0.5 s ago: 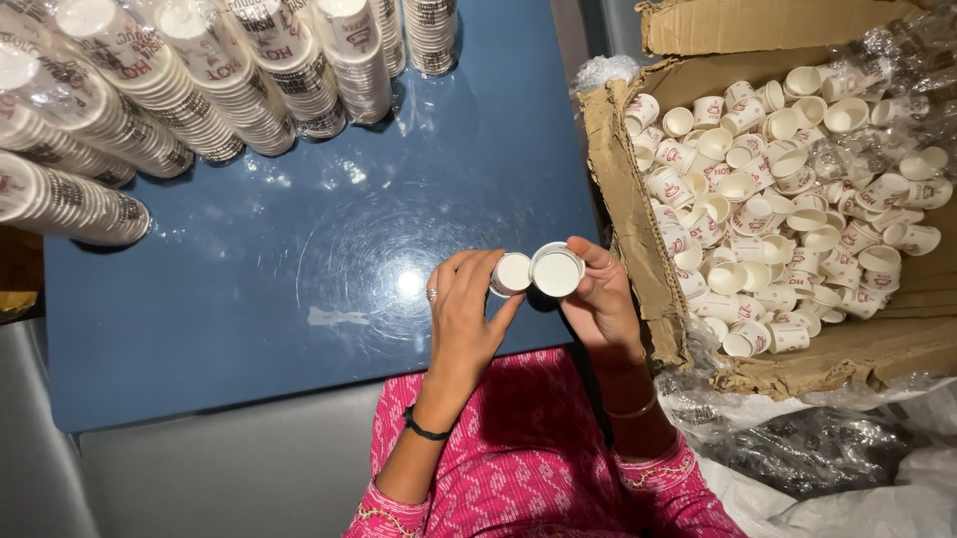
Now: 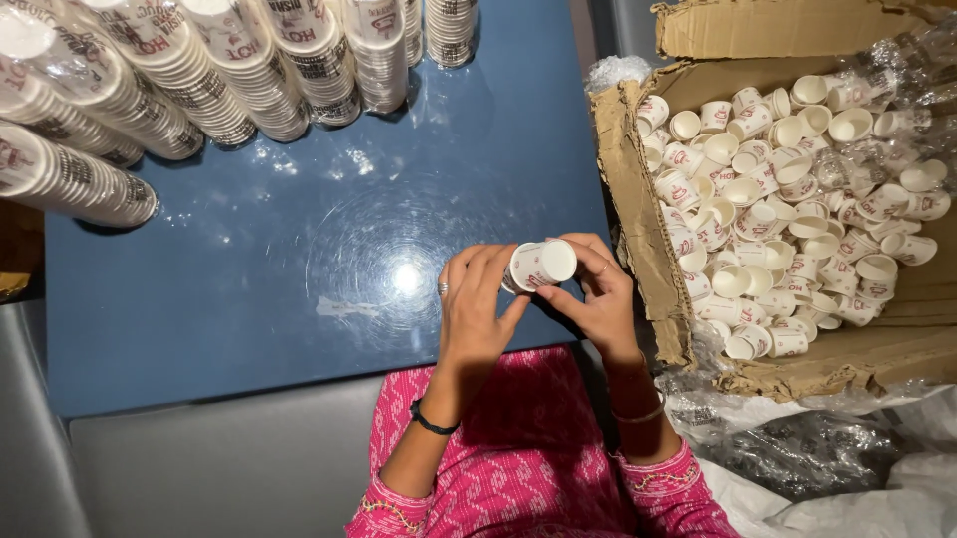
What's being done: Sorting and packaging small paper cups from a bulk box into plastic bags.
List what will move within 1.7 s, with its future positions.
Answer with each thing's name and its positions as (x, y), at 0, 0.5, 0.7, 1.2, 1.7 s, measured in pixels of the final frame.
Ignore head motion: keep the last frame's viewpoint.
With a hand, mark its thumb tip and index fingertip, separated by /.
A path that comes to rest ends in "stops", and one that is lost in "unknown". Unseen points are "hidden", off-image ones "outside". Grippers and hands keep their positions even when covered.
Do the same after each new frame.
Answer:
small white paper cup with red print: (544, 265) (523, 267) stops
left hand: (530, 293)/(517, 249) (524, 289)/(500, 236) (524, 293)/(504, 237) (541, 291)/(512, 229) (539, 287)/(517, 232)
right hand: (541, 287)/(551, 247) (533, 295)/(547, 227) (533, 285)/(548, 224) (719, 270)/(741, 216) (716, 309)/(707, 267)

